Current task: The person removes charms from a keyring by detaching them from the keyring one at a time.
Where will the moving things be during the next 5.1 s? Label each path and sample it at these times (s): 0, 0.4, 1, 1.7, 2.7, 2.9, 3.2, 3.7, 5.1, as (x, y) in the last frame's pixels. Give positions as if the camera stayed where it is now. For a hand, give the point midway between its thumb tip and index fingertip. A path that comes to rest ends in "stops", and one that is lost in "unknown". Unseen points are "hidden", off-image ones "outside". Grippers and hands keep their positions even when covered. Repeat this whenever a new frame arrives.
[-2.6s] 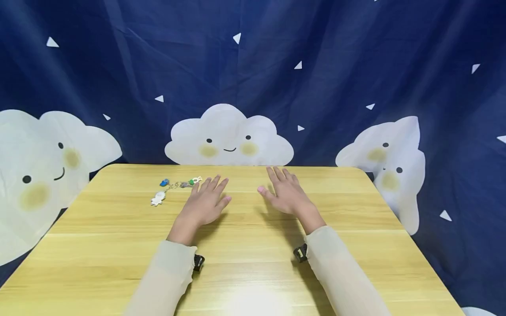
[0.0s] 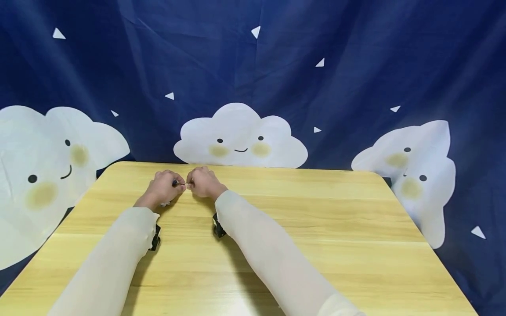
keyring with blue and green charms: (184, 184) (185, 185) (184, 185) (192, 181) (233, 178) (246, 179) (259, 181) (271, 183) (269, 188)
white astronaut charm: (165, 203) (166, 203) (166, 200) (191, 190) (230, 194) (246, 194) (255, 197) (267, 197) (264, 204)
left hand: (181, 187) (181, 187) (177, 182) (179, 172) (223, 173) (236, 177) (252, 182) (266, 180) (264, 172)
right hand: (185, 187) (190, 188) (183, 185) (189, 173) (232, 165) (244, 167) (257, 169) (271, 173) (266, 179)

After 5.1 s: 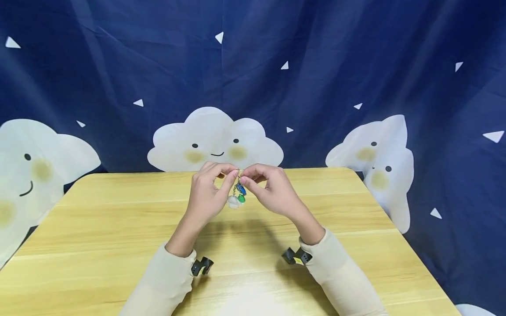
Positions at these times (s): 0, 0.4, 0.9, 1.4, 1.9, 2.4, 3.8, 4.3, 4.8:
keyring with blue and green charms: (240, 187) (237, 186) (246, 183) (239, 185) (234, 186) (230, 187) (240, 183) (245, 183) (239, 186)

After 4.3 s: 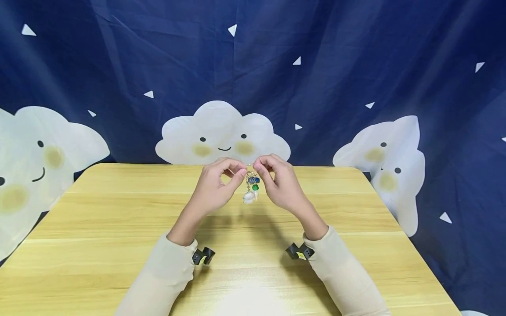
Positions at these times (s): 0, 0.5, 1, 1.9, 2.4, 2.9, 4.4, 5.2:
keyring with blue and green charms: (253, 179) (247, 181) (247, 180) (245, 183) (248, 184) (245, 184) (241, 183) (246, 176)
white astronaut charm: (249, 197) (242, 193) (242, 193) (237, 201) (242, 203) (240, 201) (237, 199) (253, 191)
right hand: (253, 169) (249, 171) (249, 172) (246, 174) (248, 172) (245, 175) (241, 173) (253, 168)

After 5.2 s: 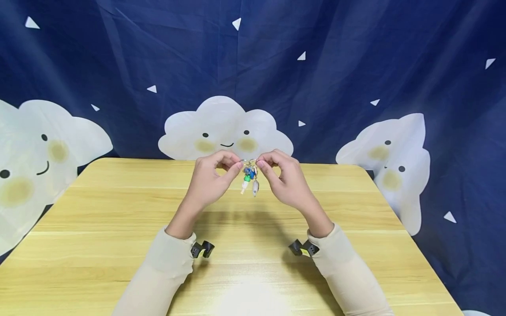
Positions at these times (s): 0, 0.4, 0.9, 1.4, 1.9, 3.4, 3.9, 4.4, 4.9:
keyring with blue and green charms: (248, 173) (252, 175) (241, 172) (247, 175) (245, 176) (238, 174) (239, 174) (241, 175) (244, 179)
white astronaut charm: (255, 188) (254, 188) (245, 188) (251, 191) (251, 191) (241, 190) (246, 190) (251, 189) (253, 190)
right hand: (256, 165) (256, 166) (250, 169) (251, 167) (251, 167) (243, 173) (243, 172) (248, 169) (251, 169)

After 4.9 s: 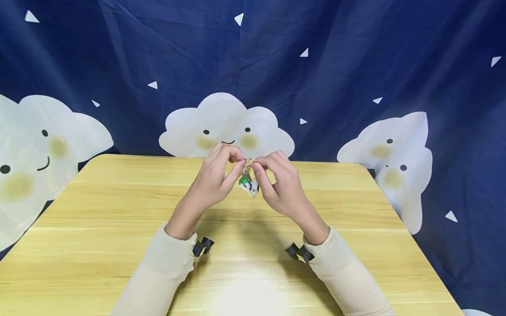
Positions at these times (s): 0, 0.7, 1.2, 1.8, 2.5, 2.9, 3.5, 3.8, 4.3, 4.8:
keyring with blue and green charms: (246, 176) (245, 177) (250, 181) (256, 179) (250, 182) (254, 176) (258, 173) (258, 173) (258, 178) (259, 178)
white astronaut charm: (255, 188) (253, 189) (259, 189) (263, 187) (260, 187) (262, 186) (262, 183) (261, 184) (264, 187) (266, 186)
left hand: (241, 160) (243, 164) (249, 167) (254, 167) (251, 167) (250, 162) (256, 169) (256, 168) (256, 172) (258, 175)
right hand: (252, 167) (255, 169) (260, 169) (261, 165) (259, 169) (263, 165) stops

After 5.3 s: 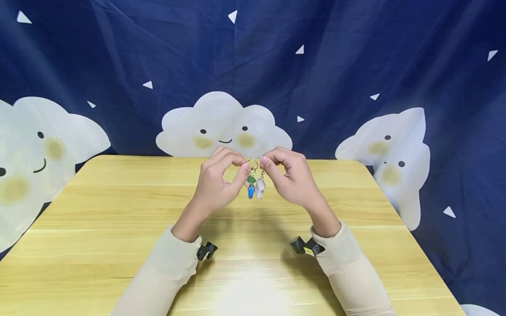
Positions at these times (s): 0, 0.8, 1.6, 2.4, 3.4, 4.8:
keyring with blue and green charms: (251, 179) (248, 175) (247, 178) (246, 179) (245, 177) (240, 175)
left hand: (246, 167) (241, 162) (241, 163) (240, 161) (239, 161) (233, 157)
right hand: (260, 164) (255, 172) (254, 172) (253, 172) (252, 173) (258, 180)

